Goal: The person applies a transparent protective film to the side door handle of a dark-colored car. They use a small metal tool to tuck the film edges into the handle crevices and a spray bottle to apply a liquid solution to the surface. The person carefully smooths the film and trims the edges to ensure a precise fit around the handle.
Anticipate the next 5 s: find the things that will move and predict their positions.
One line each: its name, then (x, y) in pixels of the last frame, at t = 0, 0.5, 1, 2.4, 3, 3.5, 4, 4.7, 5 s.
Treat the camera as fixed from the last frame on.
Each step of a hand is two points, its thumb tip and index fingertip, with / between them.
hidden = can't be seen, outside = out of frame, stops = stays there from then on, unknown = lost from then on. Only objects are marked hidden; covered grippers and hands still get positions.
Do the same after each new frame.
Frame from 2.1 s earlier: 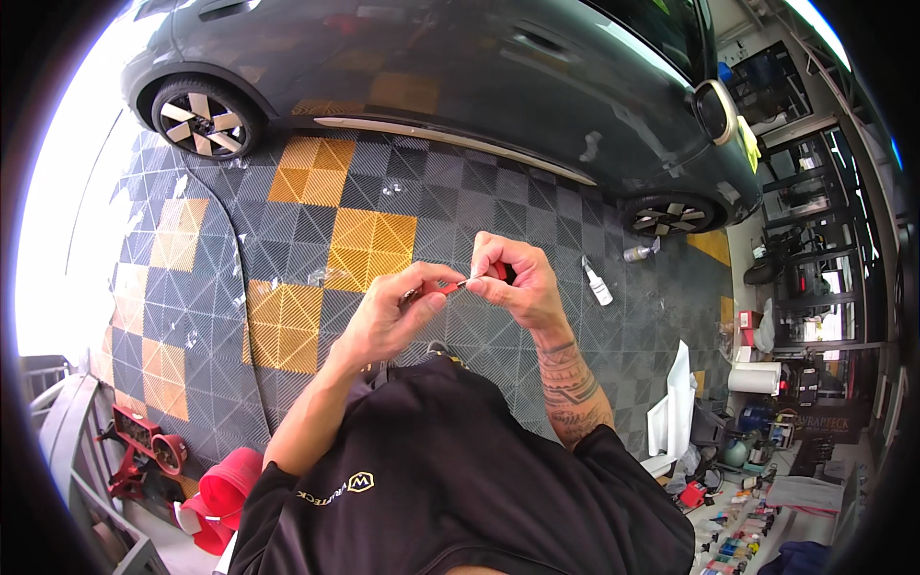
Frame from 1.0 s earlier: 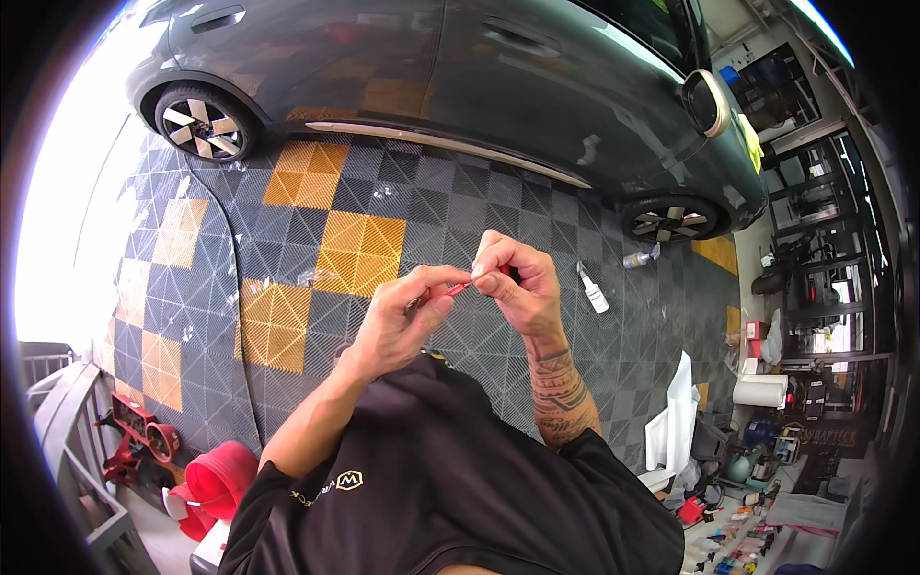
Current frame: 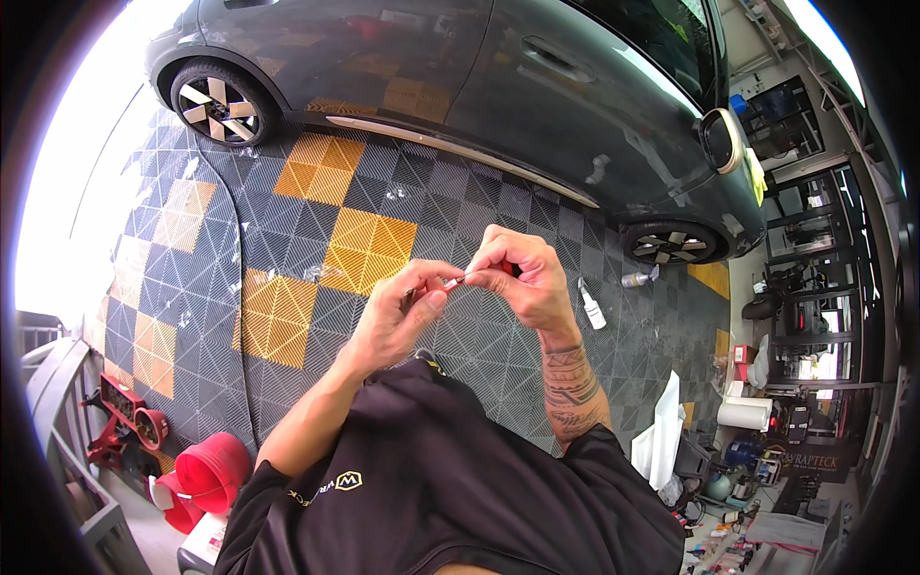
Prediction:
red blade case: (446, 286) (458, 281) (461, 294) (430, 311) (552, 333) (554, 279) (543, 275) (280, 261) (205, 360)
small red case cap: (507, 267) (527, 258) (525, 263) hidden hidden (591, 268) (561, 266) hidden hidden
thin snap-off blade strip: (461, 279) (478, 265) (481, 286) (621, 475) hidden hidden hidden hidden hidden
slim metal utility knife: hidden hidden hidden hidden (542, 312) (508, 290) (489, 284) hidden hidden
left hand: (445, 295)/(456, 273) (461, 293)/(476, 262) (464, 304)/(482, 275) (426, 299)/(444, 296) (545, 330)/(559, 315) (551, 283)/(554, 272) (531, 278)/(535, 267) (293, 265)/(302, 259) (204, 359)/(206, 351)
right hand: (463, 278)/(474, 275) (478, 268)/(494, 260) (486, 285)/(498, 273) (683, 456)/(711, 439) (782, 434)/(784, 414) (604, 254)/(588, 233) (570, 251)/(554, 232) (283, 252)/(266, 236) (162, 337)/(161, 331)

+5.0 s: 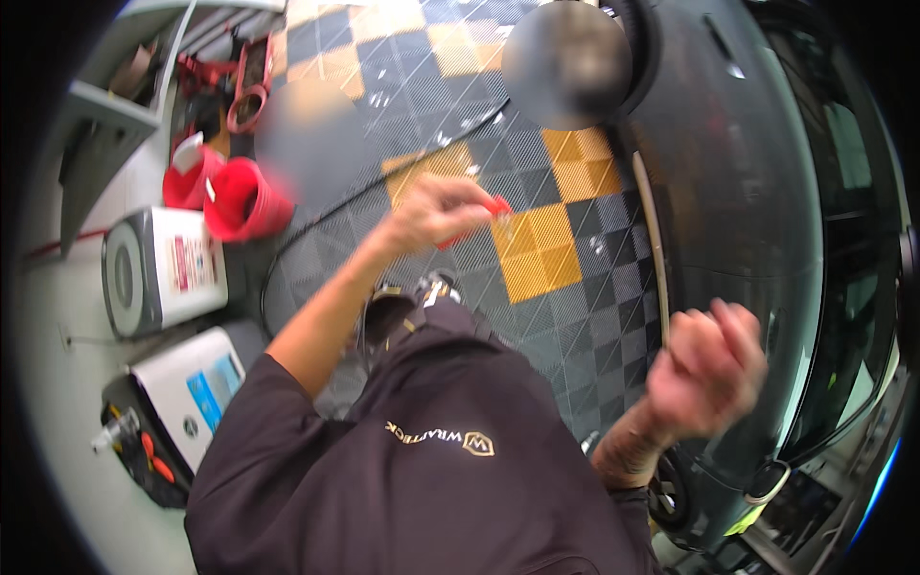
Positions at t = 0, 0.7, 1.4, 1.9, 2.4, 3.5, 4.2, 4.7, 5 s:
red blade case: (477, 218) (352, 297) hidden hidden hidden hidden hidden hidden hidden
thin snap-off blade strip: hidden hidden hidden hidden (630, 537) (639, 454) (716, 431) (720, 434) (718, 448)
slim metal utility knife: hidden hidden hidden (644, 377) (645, 511) (665, 440) (728, 389) (729, 395) (728, 415)
left hand: (483, 220)/(485, 215) (350, 291)/(343, 291) (350, 301)/(342, 295) (659, 342)/(652, 362) (662, 502)/(656, 503) (671, 454)/(674, 447) (736, 401)/(734, 401) (735, 404)/(736, 402) (734, 422)/(735, 418)
right hand: (700, 340)/(697, 328) (572, 509)/(629, 485) (610, 332)/(616, 328) (653, 494)/(649, 495) (623, 548)/(619, 549) (634, 469)/(634, 466) (714, 438)/(709, 435) (718, 441)/(713, 438) (716, 455)/(713, 451)

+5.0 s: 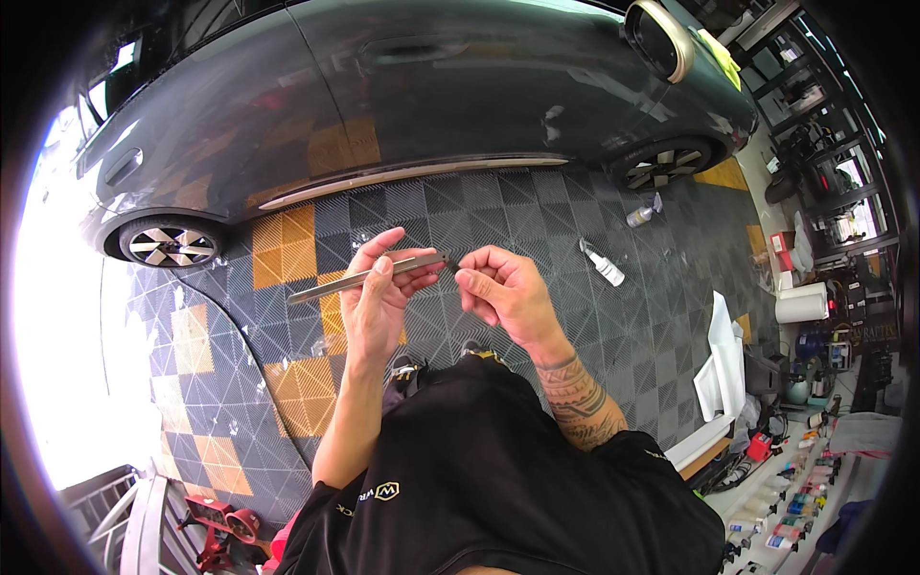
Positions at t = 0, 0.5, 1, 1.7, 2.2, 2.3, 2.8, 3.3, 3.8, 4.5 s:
thin snap-off blade strip: (451, 264) (526, 260) hidden hidden hidden hidden hidden hidden hidden hidden
slim metal utility knife: (365, 277) (450, 261) (484, 245) (459, 206) (366, 152) (356, 144) (390, 123) (428, 147) (402, 164) (411, 28)
left hand: (382, 257)/(397, 231) (482, 246)/(483, 244) (527, 239)/(527, 242) (480, 189)/(505, 201) (376, 137)/(396, 146) (367, 130)/(381, 138) (395, 113)/(400, 116) (430, 134)/(436, 136) (417, 153)/(416, 157) (494, 266)/(497, 267)
right hand: (462, 271)/(458, 273) (533, 246)/(527, 257) (538, 243)/(544, 251) (507, 206)/(513, 211) (437, 148)/(433, 144) (430, 139)/(420, 137) (431, 103)/(423, 110) (456, 120)/(453, 128) (426, 153)/(410, 153) (423, 27)/(420, 32)

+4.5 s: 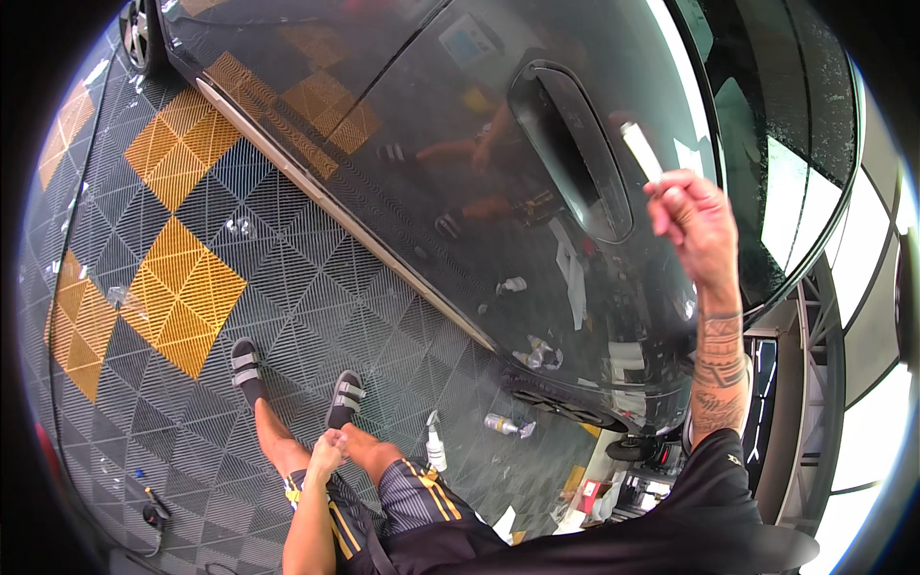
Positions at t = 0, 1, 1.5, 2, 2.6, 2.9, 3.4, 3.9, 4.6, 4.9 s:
slim metal utility knife: (647, 161) (608, 80) (575, 124) (574, 123) (574, 123) (573, 122) (575, 122) (580, 115) (589, 110) (603, 99)
right hand: (661, 190)/(642, 182) (633, 108)/(637, 108) (588, 157)/(592, 141) (587, 155)/(593, 147) (588, 157)/(594, 151) (587, 157)/(593, 153) (591, 155)/(591, 141) (602, 147)/(609, 147) (615, 139)/(628, 142) (632, 118)/(648, 122)

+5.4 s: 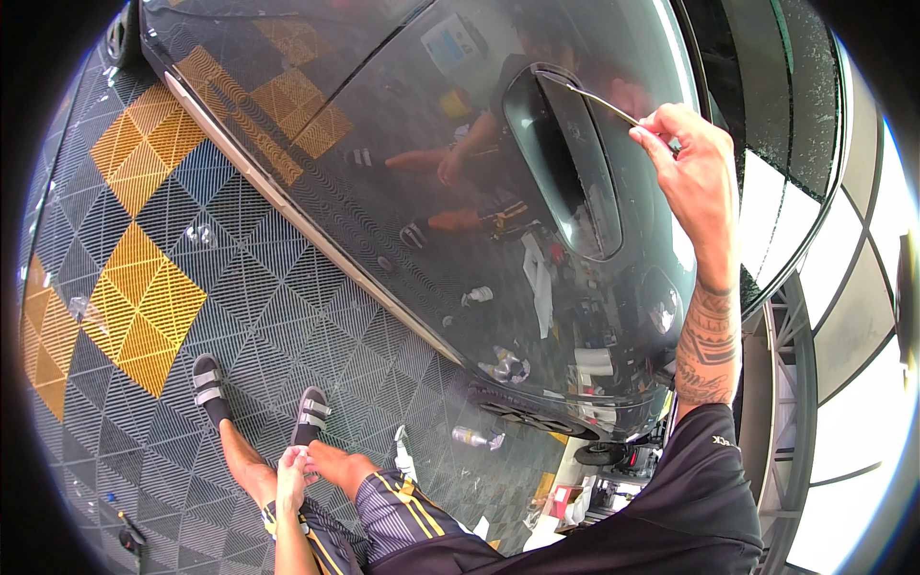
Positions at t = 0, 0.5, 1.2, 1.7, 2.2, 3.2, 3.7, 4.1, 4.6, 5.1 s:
slim metal utility knife: (607, 106) (617, 125) (606, 161) (613, 191) (616, 224) (613, 269) (581, 269) (577, 271) (568, 273) (564, 276)
left hand: (302, 451)/(306, 451) (302, 451)/(306, 452) (301, 454)/(304, 454) (301, 455)/(304, 456) (302, 457)/(305, 457) (299, 461)/(303, 460) (286, 481)/(287, 471) (271, 473)/(268, 470) (263, 474)/(263, 471) (263, 474)/(262, 471)
right hand: (640, 127)/(653, 132) (640, 151)/(655, 157) (612, 193)/(622, 199) (616, 222)/(624, 221) (617, 253)/(625, 251) (609, 295)/(617, 292) (571, 290)/(577, 293) (568, 290)/(572, 295) (556, 288)/(560, 297) (553, 292)/(556, 299)

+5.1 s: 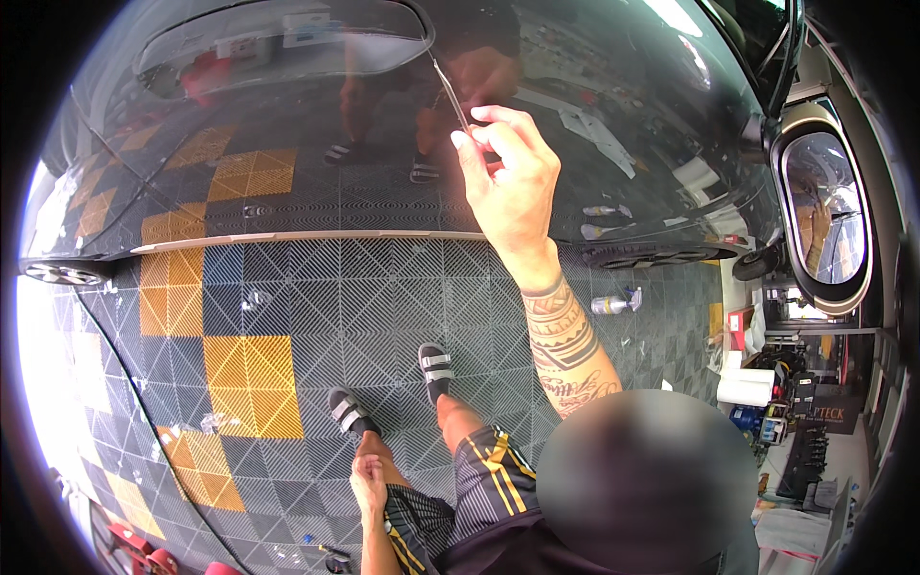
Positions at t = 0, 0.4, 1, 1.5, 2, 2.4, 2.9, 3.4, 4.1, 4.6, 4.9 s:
slim metal utility knife: (456, 106) (471, 103) (490, 89) outside (154, 13) (146, 19) (144, 18) (149, 15) hidden hidden hidden
left hand: (375, 463)/(374, 460) (376, 464)/(375, 460) (379, 461)/(377, 457) (386, 460)/(387, 455) stops
right hand: (458, 136)/(472, 140) (479, 132)/(493, 130) (511, 125)/(523, 119) (369, 2)/outside unknown

